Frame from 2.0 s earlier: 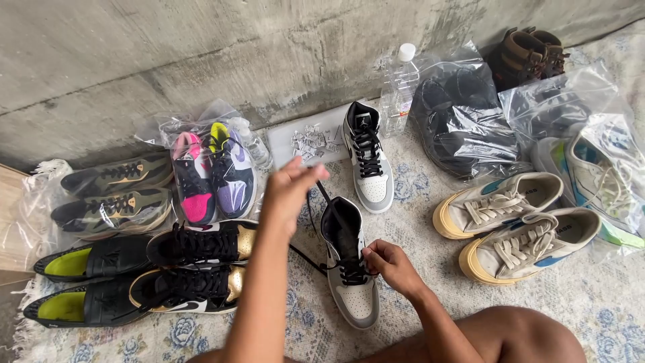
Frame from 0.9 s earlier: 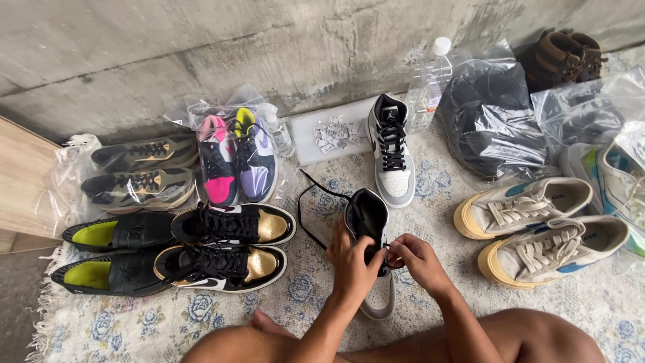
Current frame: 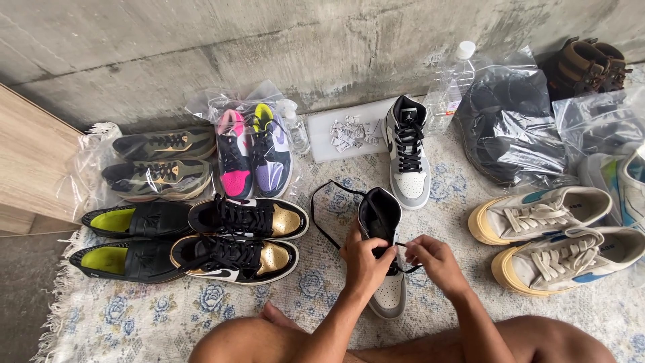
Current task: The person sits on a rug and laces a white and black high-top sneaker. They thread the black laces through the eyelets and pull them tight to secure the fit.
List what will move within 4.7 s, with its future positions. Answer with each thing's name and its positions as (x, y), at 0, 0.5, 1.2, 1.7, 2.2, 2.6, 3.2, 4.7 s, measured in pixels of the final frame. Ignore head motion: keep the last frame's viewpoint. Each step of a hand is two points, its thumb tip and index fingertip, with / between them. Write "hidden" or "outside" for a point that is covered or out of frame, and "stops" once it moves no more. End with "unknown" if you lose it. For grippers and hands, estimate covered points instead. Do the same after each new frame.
left hand: (397, 252)/(390, 252) (394, 236)/(389, 237) (310, 191)/(316, 190) (350, 208)/(346, 206) (393, 241)/(388, 242) (389, 248)/(386, 246) (385, 231)/(384, 244) (389, 245)/(385, 240)
right hand: (410, 244)/(407, 255) (404, 238)/(407, 243) (401, 249)/(398, 260) (402, 244)/(398, 254) (430, 237)/(426, 240) (408, 235)/(415, 220) (397, 244)/(401, 245) (485, 229)/(479, 239)

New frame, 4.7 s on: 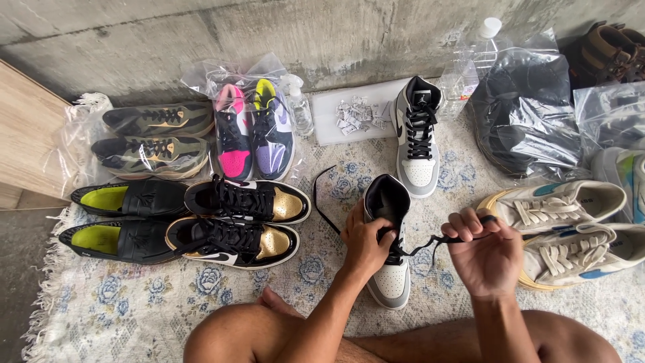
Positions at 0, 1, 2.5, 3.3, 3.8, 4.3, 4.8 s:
black shoelace: (399, 252) (377, 257) (379, 248) (386, 244) (400, 240) (400, 241) (406, 237)
left hand: (395, 235)/(392, 229) (343, 219)/(349, 216) (343, 255)/(341, 256) (361, 228)/(364, 226) (407, 146)/(389, 174) (551, 146)/(540, 114) (410, 240)/(392, 247)
right hand: (502, 224)/(496, 234) (247, 199)/(239, 166) (384, 241)/(384, 250) (442, 223)/(444, 238) (442, 209)/(451, 245) (438, 212)/(444, 240) (461, 206)/(453, 220)

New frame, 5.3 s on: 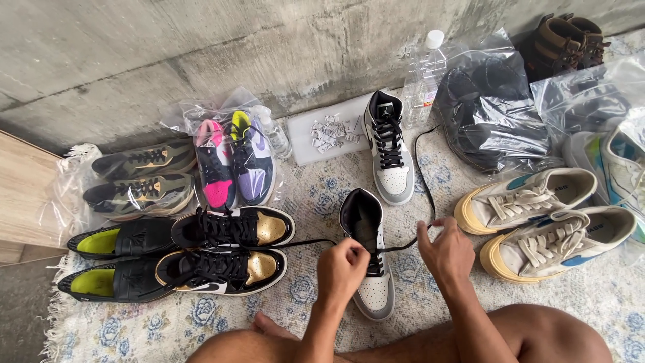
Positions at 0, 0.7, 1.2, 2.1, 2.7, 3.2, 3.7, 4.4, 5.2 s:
white, grey and black high-top sneaker: (367, 254) (368, 255) (367, 255) (362, 250) (362, 250) (362, 250) (366, 248) (367, 250) (355, 245)
black shoelace: (377, 257) (372, 263) (370, 264) (350, 252) (356, 249) (364, 255) (368, 254) (368, 239) (359, 251)
left hand: (363, 252)/(364, 253) (363, 260)/(354, 267) (360, 261)/(353, 269) (303, 158)/(295, 179) (317, 105)/(318, 111) (350, 251)/(340, 258) (362, 246)/(351, 255) (364, 243)/(361, 252) (287, 191)/(294, 189)
right hand: (421, 221)/(436, 225) (374, 255)/(386, 255) (374, 255)/(384, 262) (419, 146)/(436, 173) (374, 107)/(364, 114) (383, 233)/(391, 241) (370, 246)/(394, 249) (372, 240)/(377, 249) (452, 183)/(444, 187)

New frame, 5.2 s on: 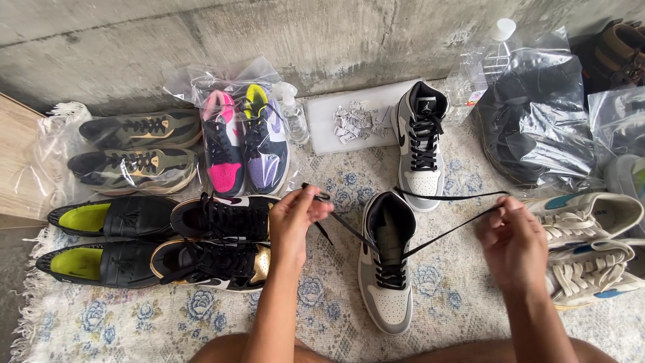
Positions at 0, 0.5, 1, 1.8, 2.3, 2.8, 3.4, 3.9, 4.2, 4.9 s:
left hand: (313, 191)/(319, 189) (374, 265)/(368, 270) (376, 261)/(377, 270) (381, 270)/(373, 270) (373, 266)/(370, 263) (363, 267)/(352, 270) (377, 271)/(372, 264) (337, 278)/(342, 263) (373, 266)/(370, 268) (377, 268)/(367, 265)
right hand: (506, 204)/(498, 208) (408, 260)/(411, 271) (404, 262)/(406, 275) (403, 260)/(405, 274) (403, 258)/(405, 271) stops

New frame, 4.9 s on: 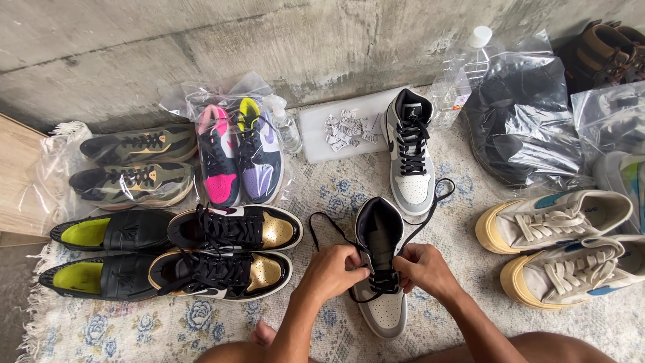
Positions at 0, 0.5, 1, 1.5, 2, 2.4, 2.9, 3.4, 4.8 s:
black shoelace: (382, 279) (382, 279) (380, 277) (354, 266) (361, 296) (386, 273) (385, 276) (377, 275) (377, 282)
left hand: (369, 273)/(359, 270) (340, 278)/(333, 285) (371, 270)/(365, 272) (365, 271)/(358, 275) (367, 277)/(357, 278) (366, 275)/(360, 276) (362, 273)/(359, 283) (366, 271)/(362, 273) (366, 273)/(366, 271)
right hand: (395, 263)/(400, 272) (396, 264)/(400, 272) (371, 271)/(377, 264) (362, 262)/(356, 249) (452, 156)/(449, 156) (519, 228)/(522, 233) (465, 252)/(464, 247) (374, 274)/(374, 265) (383, 266)/(384, 267)

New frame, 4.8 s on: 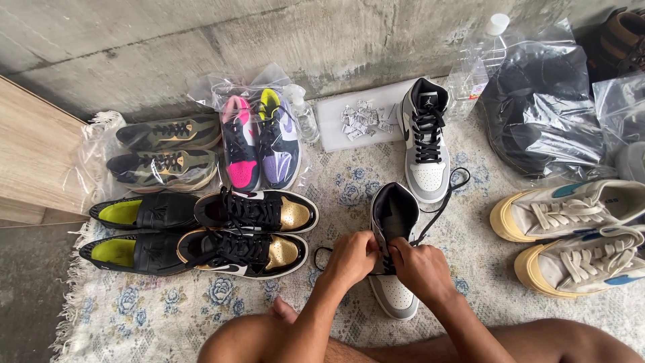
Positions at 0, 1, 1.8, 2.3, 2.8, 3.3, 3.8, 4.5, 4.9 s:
black shoelace: (388, 262) (396, 259) (398, 247) (385, 260) (383, 262) (386, 263) (382, 260) (397, 257) (396, 266)
left hand: (377, 253)/(378, 251) (366, 257)/(369, 253) (380, 272)/(373, 290) (330, 213)/(343, 214) (329, 277)/(319, 237) (376, 255)/(373, 256) (324, 269)/(314, 270) (394, 288)/(390, 294) (370, 252)/(367, 253)
right hand: (395, 247)/(396, 249) (459, 237)/(459, 241) (384, 270)/(375, 246) (390, 273)/(393, 275) (386, 264)/(386, 262) (386, 251)/(386, 242) (386, 250)/(388, 244) (375, 330)/(407, 306) (444, 246)/(451, 275)

